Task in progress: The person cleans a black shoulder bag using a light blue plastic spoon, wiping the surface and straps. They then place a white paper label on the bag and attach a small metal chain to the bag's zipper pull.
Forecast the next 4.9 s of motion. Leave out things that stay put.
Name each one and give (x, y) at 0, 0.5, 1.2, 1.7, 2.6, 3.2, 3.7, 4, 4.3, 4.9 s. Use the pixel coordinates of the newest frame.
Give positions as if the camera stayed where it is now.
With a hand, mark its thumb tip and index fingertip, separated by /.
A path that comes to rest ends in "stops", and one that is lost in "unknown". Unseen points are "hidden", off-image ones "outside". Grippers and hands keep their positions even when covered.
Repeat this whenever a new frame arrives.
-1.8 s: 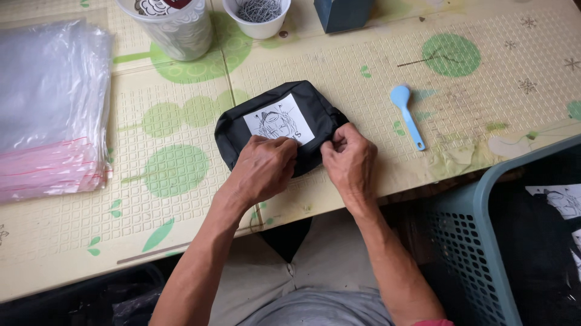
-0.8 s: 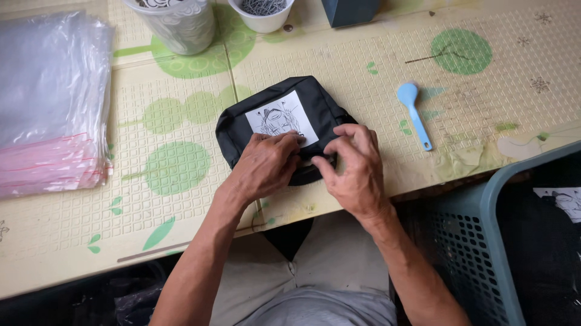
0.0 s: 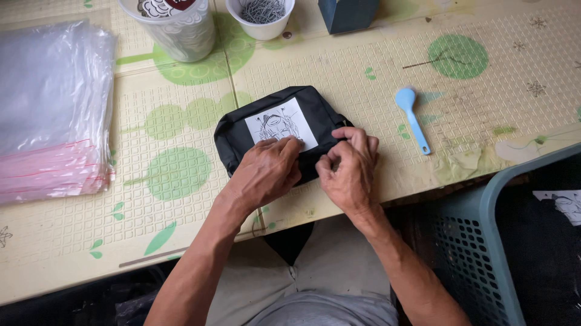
black pouch with white label: (280, 130) (278, 136) (276, 139) (273, 138) stops
thin grey tag string: hidden hidden hidden hidden outside (254, 67) (253, 79) stops
left hand: (301, 163)/(294, 159) (286, 177)/(293, 174) (307, 143)/(299, 100) (314, 145)/(300, 100) (294, 120)/(288, 92) (253, 74)/(245, 70) (247, 62)/(234, 64) (247, 62)/(232, 64) (245, 63)/(231, 65) (246, 67)/(231, 66)
right hand: (324, 157)/(335, 163) (323, 150)/(339, 143) (295, 148)/(286, 120) (291, 8)/(295, 8) outside (261, 71)/(260, 70) (254, 80)/(255, 83) (251, 77)/(254, 80) (251, 79)/(253, 81) (253, 65)/(250, 75)

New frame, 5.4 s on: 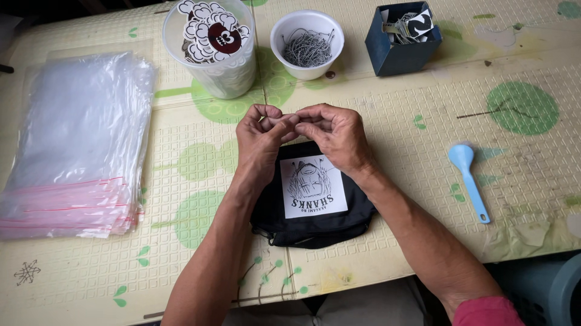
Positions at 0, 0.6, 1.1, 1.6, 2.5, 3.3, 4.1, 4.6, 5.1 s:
thin grey tag string: (296, 119) (299, 120) (301, 120) (308, 125) (303, 125) (375, 230) (371, 236) (371, 233) (373, 228)
left hand: (294, 117)/(279, 115) (291, 114)/(276, 113) (299, 121)/(284, 115) (295, 118)/(281, 114) (301, 121)/(283, 117) (355, 233)/(352, 235) (361, 235)/(360, 239) (365, 234)/(364, 236) (362, 231)/(369, 228)
right hand: (294, 125)/(295, 114) (306, 116)/(304, 120) (306, 117)/(303, 123) (318, 104)/(303, 110) (306, 123)/(306, 127) (384, 230)/(384, 231) (376, 232)/(378, 236) (376, 229)/(375, 233) (377, 228)/(373, 228)

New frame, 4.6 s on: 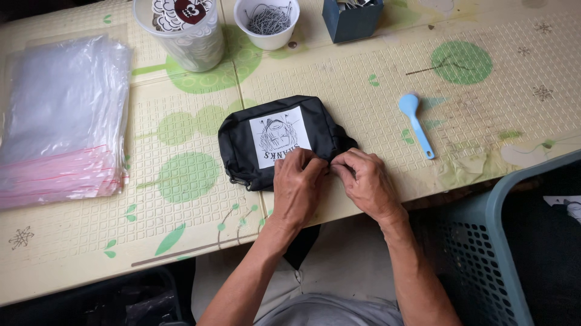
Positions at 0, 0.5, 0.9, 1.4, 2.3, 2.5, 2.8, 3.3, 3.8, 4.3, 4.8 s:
left hand: (324, 169)/(322, 170) (323, 171)/(328, 166) (321, 169)/(327, 161) (322, 171)/(327, 166) (321, 172)/(322, 164) (319, 171)/(320, 165) (317, 168)/(317, 160) (319, 172)/(319, 162) (322, 170)/(324, 162) (318, 173)/(318, 155) (319, 167)/(319, 151)

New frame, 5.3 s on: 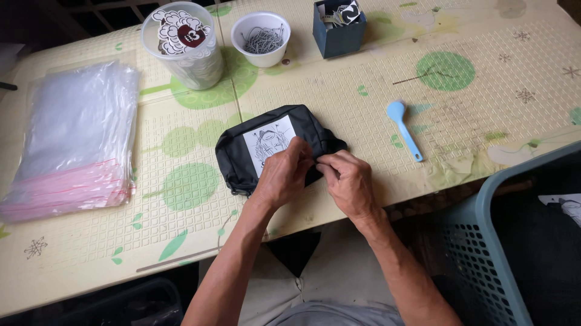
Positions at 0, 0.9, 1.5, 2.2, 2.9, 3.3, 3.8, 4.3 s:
thin grey tag string: (315, 160) (304, 155) stops
sheep-shaped paper tag: hidden hidden hidden hidden (175, 24) (168, 14) (223, 79) (281, 144)
left hand: (308, 163)/(308, 154) (304, 159)/(298, 151) (300, 151)/(299, 146) (253, 95)/(246, 89) (183, 34)/(169, 24) (159, 16)/(136, 10) (216, 112)/(211, 68) (282, 151)/(273, 152)
right hand: (319, 162)/(317, 163) (311, 160)/(313, 163) (310, 158)/(311, 162) (309, 158)/(311, 159) (309, 155)/(312, 160) (309, 156)/(312, 161) (312, 159)/(313, 164) (309, 155)/(310, 159)

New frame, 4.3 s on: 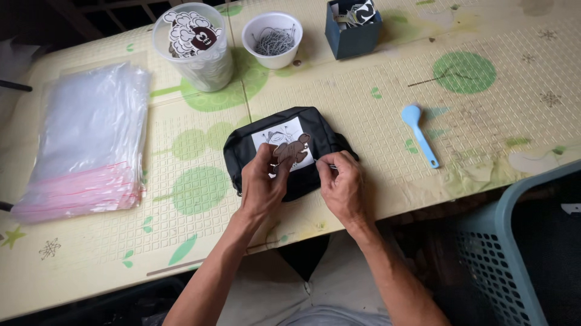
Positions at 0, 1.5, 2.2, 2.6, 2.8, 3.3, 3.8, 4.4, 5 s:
thin grey tag string: (316, 160) (324, 160) (326, 161) (325, 161) (324, 164) (325, 167) (329, 170) (327, 170) (320, 168)
sheep-shaped paper tag: (292, 150) (311, 166) (318, 166) (321, 174) (321, 177) (319, 166) stops
left hand: (293, 157)/(284, 158) (303, 174)/(309, 171) (316, 162)/(308, 140) (314, 166)/(314, 163) (320, 164)/(316, 165) (323, 176)/(323, 162) (323, 172)/(326, 167) (322, 166)/(320, 165) (318, 164)/(318, 165)
right hand: (320, 161)/(322, 166) (325, 161)/(325, 164) (325, 163)/(324, 164) (329, 159)/(324, 160) (325, 167)/(323, 162) (330, 166)/(326, 170) (338, 167)/(332, 165) (329, 167)/(326, 165) (323, 167)/(329, 165)

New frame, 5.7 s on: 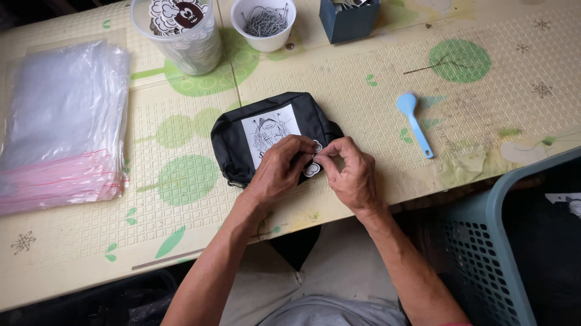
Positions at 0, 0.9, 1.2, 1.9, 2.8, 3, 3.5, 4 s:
thin grey tag string: (314, 156) (323, 162) (322, 165) (323, 171) (320, 147) (320, 148) (324, 155) (319, 172)
left hand: (311, 155)/(314, 154) (310, 152)/(311, 151) (308, 151)/(310, 151) (310, 151)/(309, 149) (317, 170)/(316, 152) (314, 167)/(318, 156) (320, 155)/(317, 155) (320, 155)/(316, 155)
right hand: (318, 154)/(328, 154) (328, 159)/(335, 159) (327, 166)/(329, 162) (329, 173)/(329, 176) (322, 149)/(321, 151) (322, 151)/(321, 152) (332, 152)/(334, 146) (322, 173)/(321, 171)

